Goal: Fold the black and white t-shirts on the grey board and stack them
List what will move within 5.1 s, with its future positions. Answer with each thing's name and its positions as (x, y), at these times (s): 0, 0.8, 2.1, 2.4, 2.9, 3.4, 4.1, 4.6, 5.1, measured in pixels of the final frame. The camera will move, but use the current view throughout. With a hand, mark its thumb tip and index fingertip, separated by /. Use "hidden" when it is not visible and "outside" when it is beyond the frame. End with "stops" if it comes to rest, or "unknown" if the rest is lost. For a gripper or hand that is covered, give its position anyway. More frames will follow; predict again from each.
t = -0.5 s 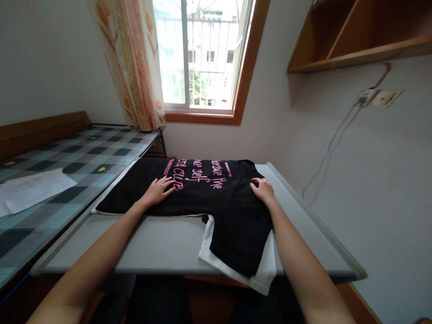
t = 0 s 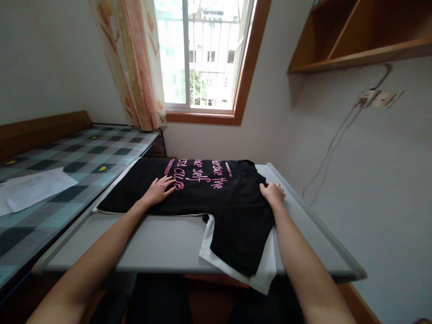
left hand: (176, 187)/(176, 180) (166, 184)/(160, 176) (176, 186)/(176, 185) (181, 188)/(182, 188) (181, 189)/(182, 190) (181, 190)/(182, 190) (181, 190)/(182, 190) (218, 210)/(223, 197) (228, 199)/(230, 200)
right hand: (261, 184)/(266, 184) (243, 186)/(244, 179) unknown

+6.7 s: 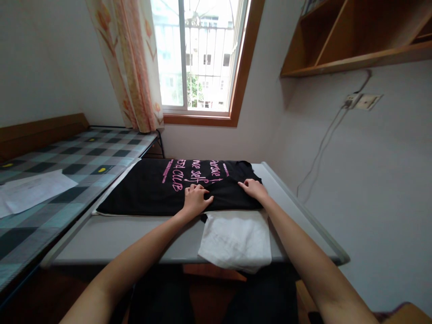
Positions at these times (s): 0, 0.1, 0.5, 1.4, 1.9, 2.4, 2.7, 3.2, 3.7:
left hand: (213, 196)/(210, 195) (213, 197)/(209, 195) (212, 196)/(207, 194) (218, 201)/(218, 191) (217, 204)/(215, 190) (217, 203)/(215, 190) (217, 202)/(217, 193) (216, 202)/(217, 194) (197, 205)/(200, 197)
right hand: (239, 183)/(243, 188) (241, 187)/(248, 192) (247, 193)/(253, 196) (233, 190)/(232, 187) (231, 202)/(229, 190) (249, 198)/(245, 194) (253, 199)/(251, 199) (253, 199)/(251, 199) (250, 206)/(251, 199)

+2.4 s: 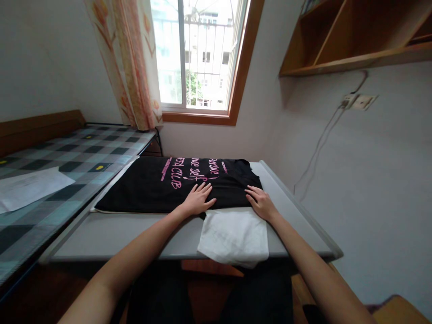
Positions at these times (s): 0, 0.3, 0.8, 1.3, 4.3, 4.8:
left hand: (215, 201)/(214, 188) (215, 199)/(215, 191) (214, 200)/(216, 192) (195, 202)/(199, 194) unknown
right hand: (247, 196)/(243, 191) (251, 197)/(249, 196) (251, 197)/(249, 197) (248, 204)/(249, 197) (278, 221)/(276, 226) (252, 181)/(252, 183)

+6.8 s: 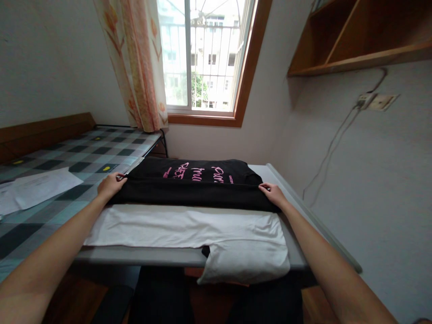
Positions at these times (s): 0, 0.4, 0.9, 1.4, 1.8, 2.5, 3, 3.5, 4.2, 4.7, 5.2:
left hand: (127, 179)/(123, 177) (174, 184)/(176, 179) (194, 199)/(196, 187) (179, 192)/(179, 181) (179, 191)/(178, 181) (147, 180)/(147, 179) (139, 178)/(138, 178) (143, 176)/(144, 173) (189, 192)/(188, 181) (188, 192)/(187, 182) (184, 191)/(184, 184)
right hand: (259, 187)/(258, 188) (255, 182)/(254, 181) (218, 195)/(218, 187) (239, 199)/(236, 188) (265, 192)/(263, 188) (265, 185)/(262, 186) (257, 186)/(258, 189) (259, 185)/(260, 185) (224, 195)/(221, 187) (245, 185)/(241, 183) (260, 184)/(259, 185)

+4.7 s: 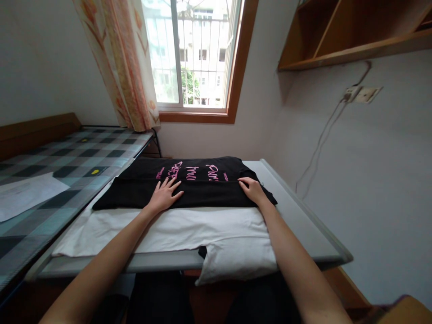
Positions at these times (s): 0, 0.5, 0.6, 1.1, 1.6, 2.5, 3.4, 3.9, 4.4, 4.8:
left hand: (182, 192)/(181, 182) (179, 191)/(178, 184) (179, 191)/(178, 184) (179, 192)/(178, 184) (169, 187)/(166, 179) (146, 182)/(142, 177) (111, 208)/(122, 202) (103, 207)/(114, 207) unknown
right hand: (240, 182)/(236, 180) (255, 181)/(254, 181) (255, 178)/(255, 179) (231, 183)/(229, 180) (234, 187)/(235, 179) (232, 188)/(231, 183) (232, 188)/(231, 183) (232, 188)/(231, 183) (232, 189)/(231, 183) (237, 186)/(235, 181)

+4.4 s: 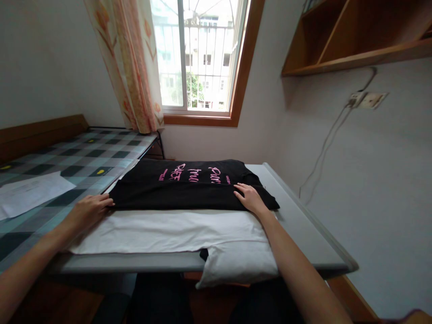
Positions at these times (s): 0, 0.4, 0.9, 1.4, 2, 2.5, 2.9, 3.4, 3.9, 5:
right hand: (234, 192)/(233, 186) (240, 189)/(238, 184) (223, 197)/(222, 199) (228, 192)/(226, 196) (229, 195)/(229, 186) (240, 187)/(237, 182) (235, 193)/(233, 188) stops

